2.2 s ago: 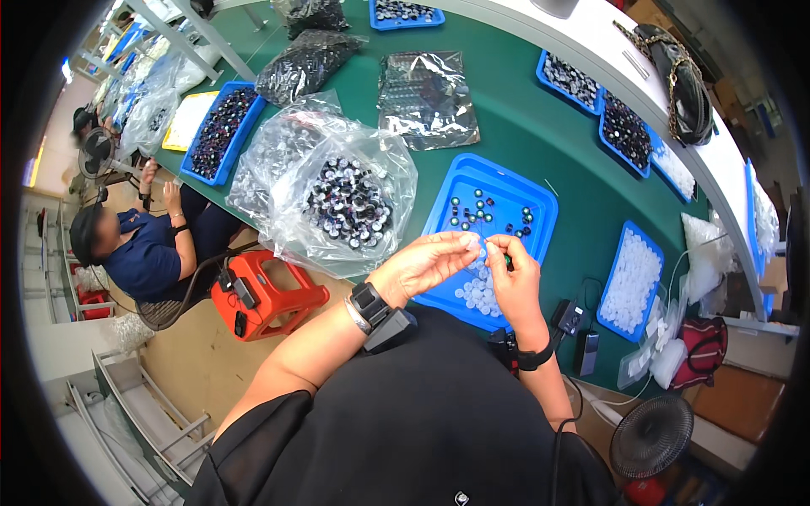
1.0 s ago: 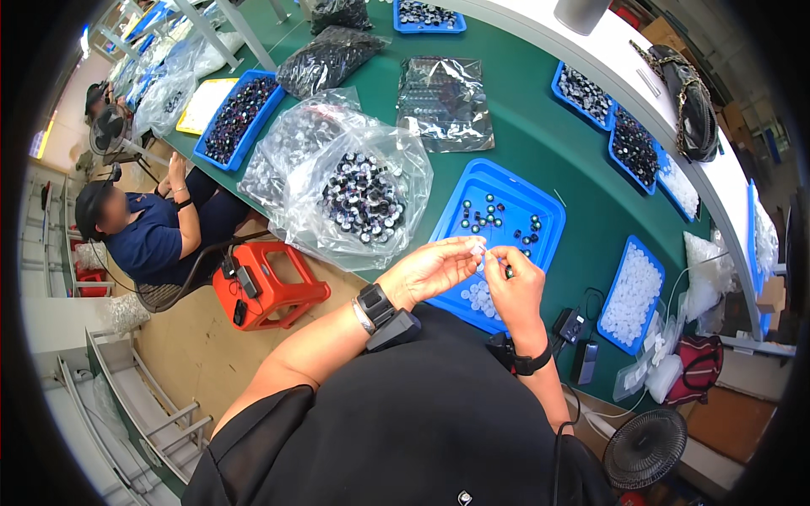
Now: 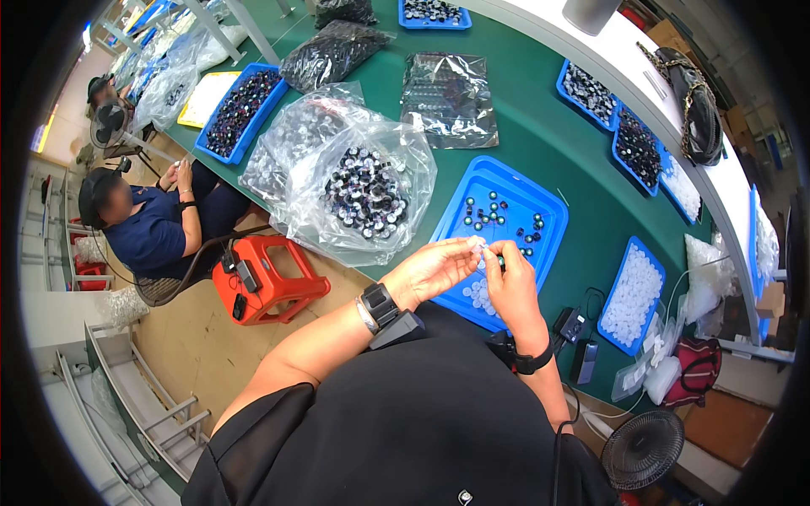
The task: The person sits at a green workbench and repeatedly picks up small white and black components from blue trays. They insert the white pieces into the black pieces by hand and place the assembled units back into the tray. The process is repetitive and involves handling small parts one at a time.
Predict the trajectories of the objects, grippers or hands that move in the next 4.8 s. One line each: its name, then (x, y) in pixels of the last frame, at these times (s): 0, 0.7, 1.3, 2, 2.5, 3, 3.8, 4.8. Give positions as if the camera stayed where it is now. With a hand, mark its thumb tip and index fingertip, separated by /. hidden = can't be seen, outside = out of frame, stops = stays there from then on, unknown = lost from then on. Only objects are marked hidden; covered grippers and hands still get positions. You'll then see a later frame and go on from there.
white round plastic cap: (477, 248) (479, 246) (480, 254) (491, 244) (498, 243) (507, 237) (500, 239) (499, 240)
small black round component: (501, 262) (498, 261) (490, 254) (488, 249) (493, 243) (497, 236) (490, 240) (491, 244)
left hand: (470, 240)/(478, 241) (472, 244)/(481, 246) (483, 256)/(482, 243) (484, 242)/(490, 244) (491, 243)/(498, 245) (494, 239)/(497, 235) (489, 250)/(491, 240) (488, 256)/(490, 239)
right hand: (488, 254)/(494, 253) (486, 254)/(491, 253) (486, 254)/(489, 247) (498, 235)/(499, 238) (508, 238)/(509, 240) (508, 232)/(505, 236) (503, 235)/(498, 241) (502, 234)/(502, 246)

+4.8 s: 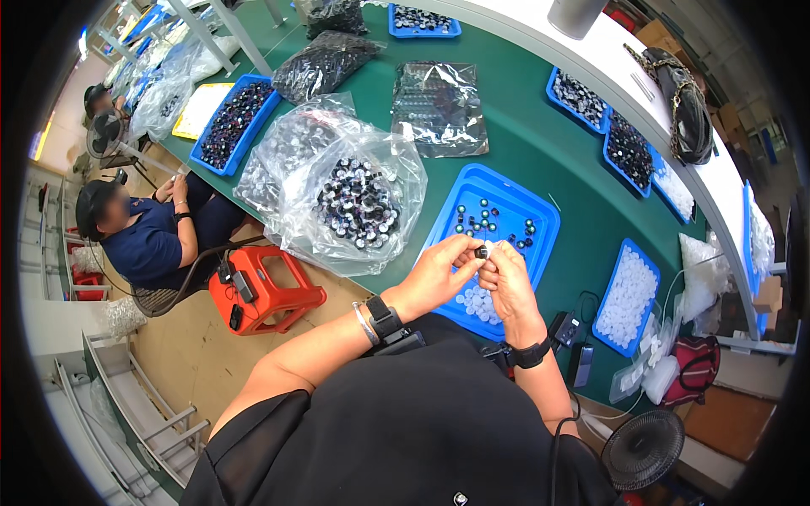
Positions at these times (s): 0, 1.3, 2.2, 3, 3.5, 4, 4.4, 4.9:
small black round component: (481, 252) (447, 263) hidden hidden hidden hidden hidden hidden
white round plastic cap: hidden hidden hidden (471, 230) (473, 234) (470, 239) (469, 241) (475, 246)
left hand: (478, 264)/(480, 246) (440, 249)/(453, 260) (462, 304)/(462, 299) (467, 226)/(475, 225) (462, 226)/(477, 226) (462, 230)/(476, 229) (460, 231)/(474, 230) (465, 236)/(477, 235)
right hand: (492, 242)/(492, 253) (446, 271)/(453, 260) (493, 276)/(495, 271) (505, 234)/(504, 235) (494, 248)/(496, 247) (489, 254)/(491, 254) stops

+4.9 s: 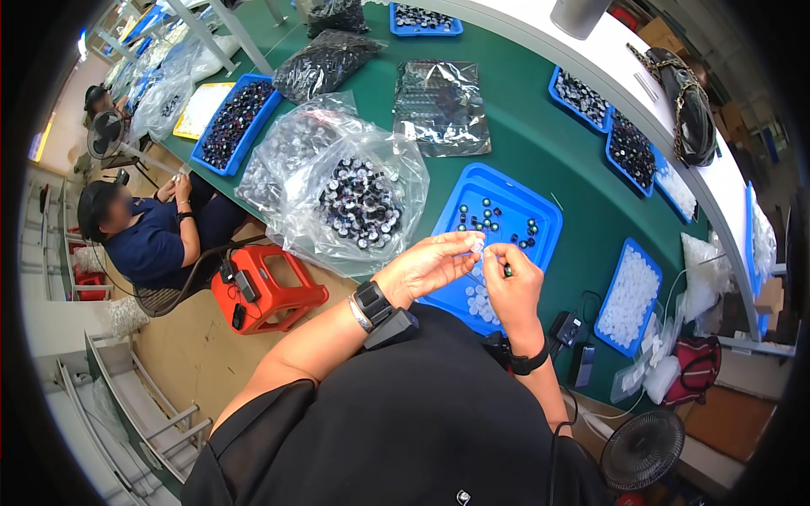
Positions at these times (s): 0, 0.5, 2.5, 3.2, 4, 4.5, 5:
white round plastic cap: (477, 247) (475, 246) (471, 246) (480, 243) (494, 244) stops
small black round component: (508, 269) (506, 271) (494, 262) (489, 245) (491, 249) (486, 238) (488, 243)
left hand: (468, 237)/(479, 236) (467, 236)/(477, 236) (468, 246)/(474, 244) (484, 249)/(482, 229) (484, 243)/(491, 243) (490, 249)/(491, 242) (488, 256)/(490, 243)
right hand: (492, 255)/(492, 253) (491, 256)/(491, 254) (482, 257)/(484, 255) (492, 246)/(485, 238) (503, 240)/(506, 244) (503, 236)/(504, 237) (500, 238)/(495, 241)

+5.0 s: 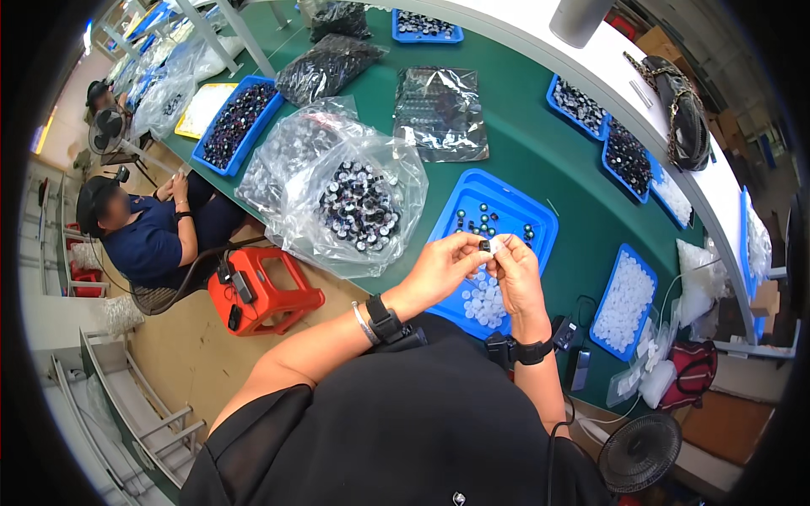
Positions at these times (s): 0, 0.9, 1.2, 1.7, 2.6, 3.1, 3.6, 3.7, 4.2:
white round plastic cap: (494, 245) (491, 245) (477, 237) hidden hidden hidden hidden hidden hidden
left hand: (485, 257)/(487, 245) (484, 254)/(484, 252) (466, 237)/(477, 245) (464, 243)/(477, 253) (412, 227)/(420, 231) (470, 272)/(473, 258) (477, 258)/(476, 256) (480, 253)/(481, 253) (486, 250)/(490, 253)
right hand: (496, 241)/(491, 244) (495, 240)/(494, 247) (484, 244)/(482, 234) (469, 257)/(477, 246) (506, 260)/(506, 258) (502, 269)/(506, 260) (514, 255)/(511, 250) (519, 250)/(514, 247) (495, 247)/(496, 247)

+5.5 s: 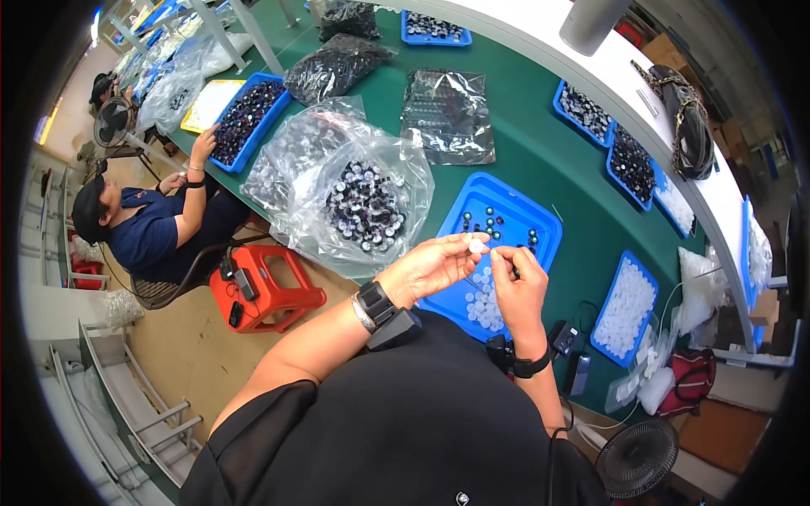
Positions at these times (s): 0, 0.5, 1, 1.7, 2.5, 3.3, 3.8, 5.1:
white round plastic cap: (477, 245) (480, 245) (479, 247) (478, 247) (478, 247) (439, 250) (460, 246) (453, 237)
small black round component: (514, 273) (514, 273) (513, 273) (512, 273) (510, 275) (503, 275) (500, 275) (495, 278)
thin metal pin tool: (475, 273) (475, 273) (475, 273) (475, 273) (475, 273) (458, 270) (477, 257) (472, 268)

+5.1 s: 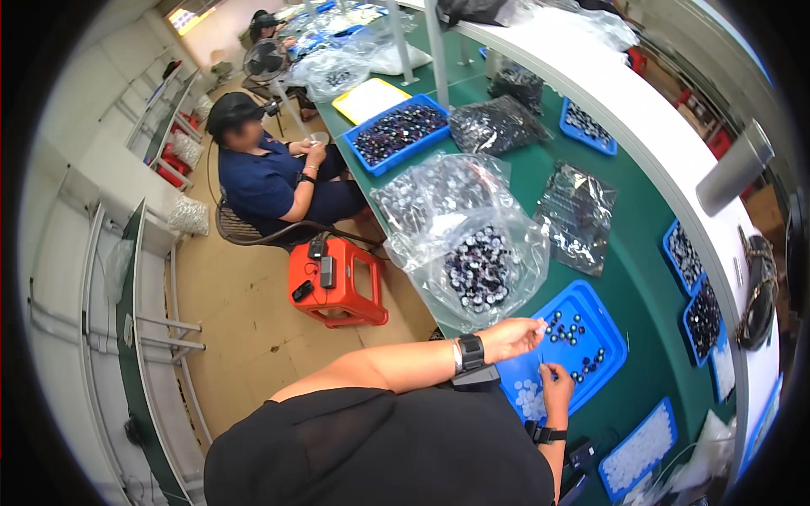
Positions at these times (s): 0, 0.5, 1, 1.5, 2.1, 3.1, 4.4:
white round plastic cap: (542, 326) (561, 348) (550, 346) stops
small black round component: (554, 376) (563, 376) (574, 375) (570, 374) (570, 372) hidden hidden
thin metal pin tool: (542, 359) (534, 379) hidden hidden hidden hidden hidden
left hand: (540, 322)/(543, 324) (557, 345)/(564, 345) (549, 334)/(555, 343) unknown
right hand: (548, 365)/(549, 368) (567, 351)/(563, 357) (564, 356)/(565, 357) (562, 358)/(563, 359) (563, 357)/(564, 360) (558, 356)/(560, 359) (555, 358)/(559, 359)

